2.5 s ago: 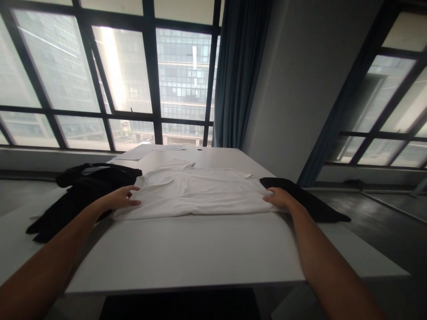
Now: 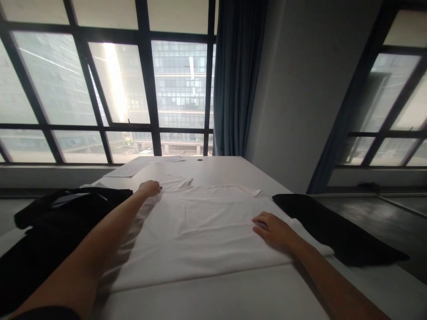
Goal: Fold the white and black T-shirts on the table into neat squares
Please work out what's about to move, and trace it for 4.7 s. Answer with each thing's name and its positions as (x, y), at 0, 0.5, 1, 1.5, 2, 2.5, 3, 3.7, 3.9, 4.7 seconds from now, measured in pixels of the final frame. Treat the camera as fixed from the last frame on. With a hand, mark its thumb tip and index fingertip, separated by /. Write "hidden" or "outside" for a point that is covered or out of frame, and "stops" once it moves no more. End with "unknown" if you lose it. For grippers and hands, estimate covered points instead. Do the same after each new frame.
white T-shirt: (204, 229) (207, 223) (208, 241) (203, 248) (194, 250) (200, 235) (198, 236) (199, 235) (202, 235) (197, 237)
left hand: (162, 189)/(159, 190) (167, 184)/(164, 182) (139, 201)/(140, 196) (148, 235)/(149, 236) (144, 253)/(147, 246) (141, 233)/(145, 223) (147, 205)/(149, 204) (149, 200)/(148, 203) (148, 200)/(148, 201) (145, 235)/(140, 240)
right hand: (255, 228)/(251, 223) (254, 225)/(251, 222) (258, 229)/(253, 223) (255, 228)/(252, 219) (255, 226)/(253, 218) (256, 200)/(257, 201) (243, 188)/(251, 189) (273, 190)/(269, 190) (274, 196)/(270, 195) (282, 201)/(276, 197)

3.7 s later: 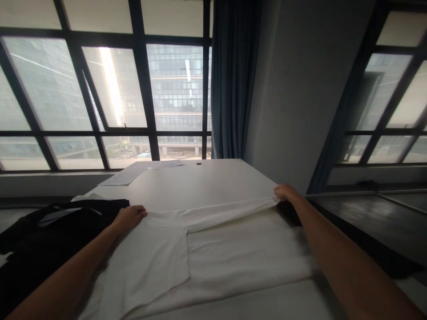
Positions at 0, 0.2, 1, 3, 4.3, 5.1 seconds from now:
white T-shirt: (200, 249) (203, 249) (198, 251) (221, 232) (191, 228) (192, 243)
left hand: (145, 212)/(145, 214) (145, 212)/(145, 212) (140, 257)/(136, 261) (172, 218)/(178, 206) (180, 195)/(182, 187) (157, 307)/(169, 268)
right hand: (275, 196)/(271, 195) (277, 203)/(272, 201) (285, 207)/(279, 203) (250, 235)/(256, 228) (207, 261)/(218, 260) (242, 259)/(232, 245)

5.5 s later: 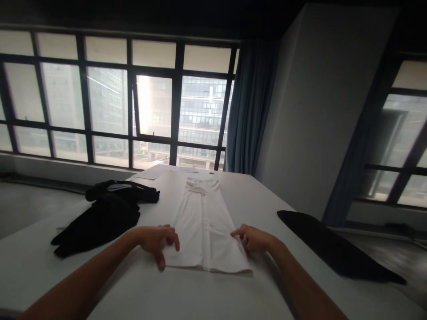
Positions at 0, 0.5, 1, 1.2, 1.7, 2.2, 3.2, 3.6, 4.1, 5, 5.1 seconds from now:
white T-shirt: (205, 224) (204, 225) (205, 225) (206, 225) (205, 223) (205, 225) (204, 224) (204, 223) (204, 222) (206, 233) (205, 233)
left hand: (161, 279)/(176, 255) (162, 251)/(170, 243) (172, 237)/(173, 238) (169, 244)/(169, 243) (178, 215)/(175, 208) (179, 219)/(184, 216) (179, 212)/(177, 207) (182, 204)/(181, 200) (187, 227)/(189, 219) (174, 232)/(176, 232) (179, 213)/(180, 215)
right hand: (249, 253)/(231, 238) (248, 244)/(234, 238) (241, 248)/(232, 247) (241, 249)/(239, 251) (230, 220)/(233, 215) (231, 225)/(225, 209) (225, 228)/(226, 221) (229, 226)/(229, 219) (226, 229)/(225, 222) (241, 234)/(239, 237) (236, 212)/(231, 216)

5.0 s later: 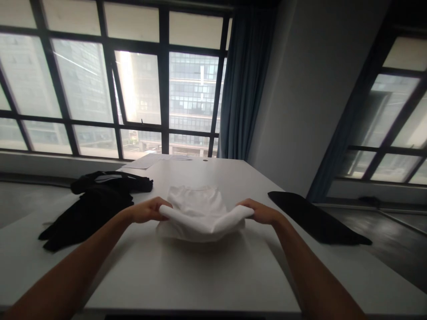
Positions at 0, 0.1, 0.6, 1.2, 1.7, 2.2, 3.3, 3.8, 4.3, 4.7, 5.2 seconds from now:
white T-shirt: (200, 216) (200, 216) (199, 212) (196, 212) (194, 212) (194, 214) (194, 197) (235, 181) (266, 183) (262, 185) (262, 185)
left hand: (169, 217)/(170, 216) (172, 198)/(174, 200) (171, 199)/(179, 188) (196, 219)/(196, 209) (187, 213)/(182, 203) (183, 206)/(180, 198) (191, 209)/(192, 202) (239, 189)/(237, 187) (270, 190)/(266, 188) (243, 203)/(243, 198) (130, 189)/(127, 180)
right hand: (234, 214)/(232, 217) (229, 195)/(225, 198) (222, 202)/(218, 189) (199, 216)/(201, 206) (205, 216)/(209, 206) (205, 216)/(207, 206) (231, 212)/(228, 202) (283, 212)/(286, 203) (294, 211)/(284, 205) (281, 211)/(279, 206) (247, 208)/(247, 205)

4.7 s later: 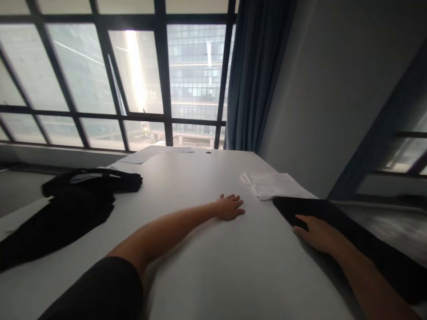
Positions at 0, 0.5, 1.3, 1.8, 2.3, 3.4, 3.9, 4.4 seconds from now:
black Nike T-shirt: (67, 216) (81, 207) (197, 212) (210, 209) (202, 208) (193, 213) (195, 213) (201, 223)
left hand: (244, 211)/(244, 202) (108, 192)/(105, 180) (194, 251)/(211, 231) (149, 214)/(153, 212) (125, 180)/(127, 181) (176, 233)/(182, 221) (162, 222)/(169, 222) (141, 196)/(148, 193)
right hand: (294, 223)/(292, 214) (247, 218)/(248, 213) (233, 227)/(223, 208) (267, 211)/(259, 201) unknown

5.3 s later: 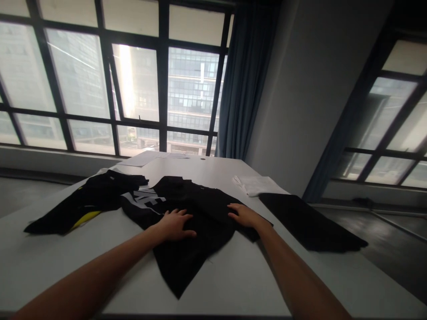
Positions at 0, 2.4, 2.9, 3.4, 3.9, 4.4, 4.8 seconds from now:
black Nike T-shirt: (197, 218) (199, 223) (201, 223) (196, 223) (201, 238) (198, 216) (201, 204)
left hand: (192, 228)/(191, 212) (144, 211)/(133, 209) (157, 195)/(157, 194) unknown
right hand: (230, 211)/(228, 206) (238, 215)/(239, 206) (237, 212)/(240, 205) (238, 213)/(243, 208) (240, 229)/(241, 217) (225, 196)/(229, 192) (227, 206)/(231, 200)

